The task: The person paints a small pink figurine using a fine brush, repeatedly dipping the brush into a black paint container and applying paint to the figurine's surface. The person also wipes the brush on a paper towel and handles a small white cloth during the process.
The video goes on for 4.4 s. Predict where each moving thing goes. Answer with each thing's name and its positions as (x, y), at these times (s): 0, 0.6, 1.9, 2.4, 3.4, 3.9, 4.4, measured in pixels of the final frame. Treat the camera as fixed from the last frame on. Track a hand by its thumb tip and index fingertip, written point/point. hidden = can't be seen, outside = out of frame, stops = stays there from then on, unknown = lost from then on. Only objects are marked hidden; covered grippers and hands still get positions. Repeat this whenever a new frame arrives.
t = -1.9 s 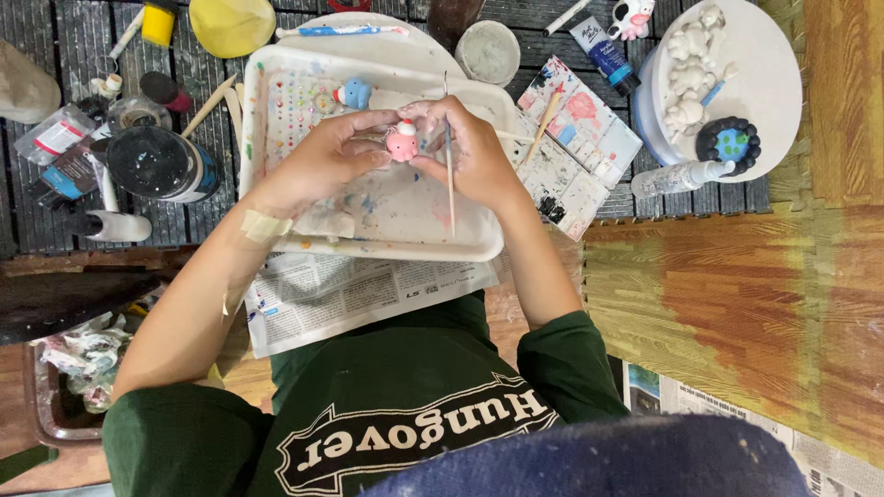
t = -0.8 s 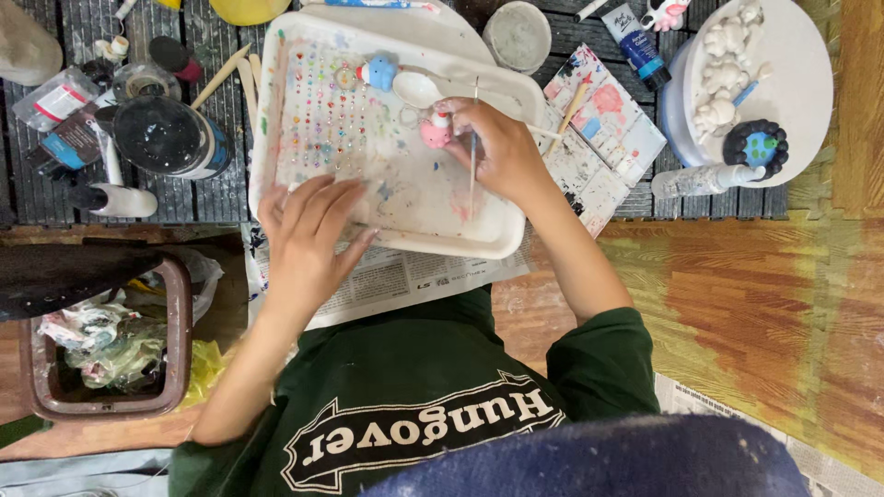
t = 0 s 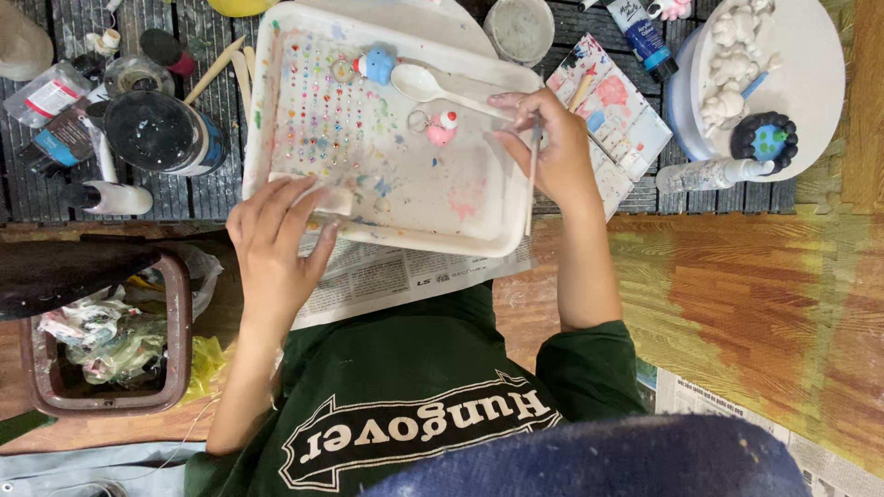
pink figurine keychain: (441, 130) (427, 142) (456, 138) stops
paint-stained white tray: (391, 133) (369, 133) (416, 131) (406, 132) (412, 134) (414, 152) (407, 141)
thin pale paintbrush: (533, 168) (476, 148) (587, 224) (601, 206) (597, 187) outside outside
small folded white cloth: (320, 197) (282, 179) (359, 218) (337, 206) (358, 219) (390, 242) (397, 246)
left hand: (333, 227)/(320, 194) (300, 208)/(281, 173) (352, 254)/(351, 232) (340, 242)/(330, 211) (356, 251)/(347, 230) (382, 254)/(378, 231) (392, 273)/(389, 248)
right hand: (489, 128)/(519, 119) (443, 143)/(461, 121) (570, 171)/(560, 148) (566, 179)/(571, 175) (565, 152)/(565, 149) outside outside

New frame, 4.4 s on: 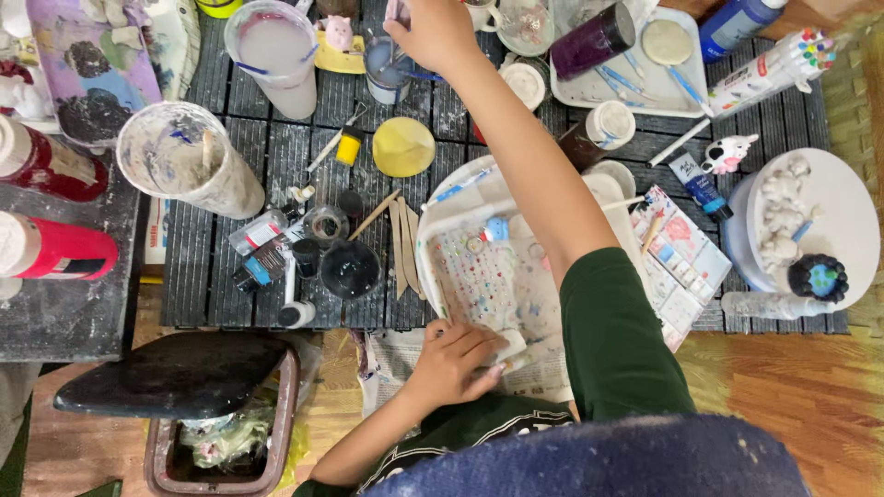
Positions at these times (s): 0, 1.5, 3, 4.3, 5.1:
paint-stained white tray: (518, 262) (534, 282) (533, 270) (527, 263) (527, 263)
red fine paintbrush: hidden hidden (729, 336) (738, 239) (732, 241)
small folded white cloth: (506, 344) (497, 346) (505, 328) (491, 328) (490, 327)
left hand: (499, 366)/(498, 344) (483, 355)/(486, 339) (510, 339)/(510, 314) (502, 333)/(499, 310) (502, 333)/(499, 310)
right hand: (387, 27)/(401, 8) (485, 69)/(483, 58) (705, 308)/(704, 311) (719, 230)/(718, 233) (715, 232)/(715, 235)

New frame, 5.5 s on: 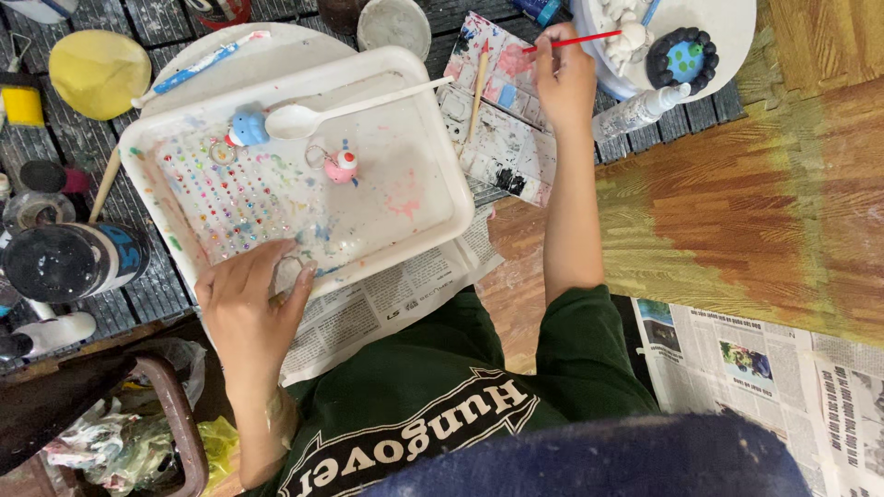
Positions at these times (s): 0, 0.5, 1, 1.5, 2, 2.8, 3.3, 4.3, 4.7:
red fine paintbrush: (568, 41) (577, 45) (494, 169) (445, 171) (446, 168) stops
small folded white cloth: (287, 272) (289, 273) (308, 273) (323, 282) (329, 281) stops
left hand: (309, 270)/(289, 248) (310, 270)/(288, 250) (329, 282)/(305, 252) (343, 297)/(319, 261) stops
right hand: (547, 36)/(547, 42) (553, 37)/(550, 38) (454, 166)/(459, 156) (394, 168)/(402, 163) (396, 163)/(405, 157) stops

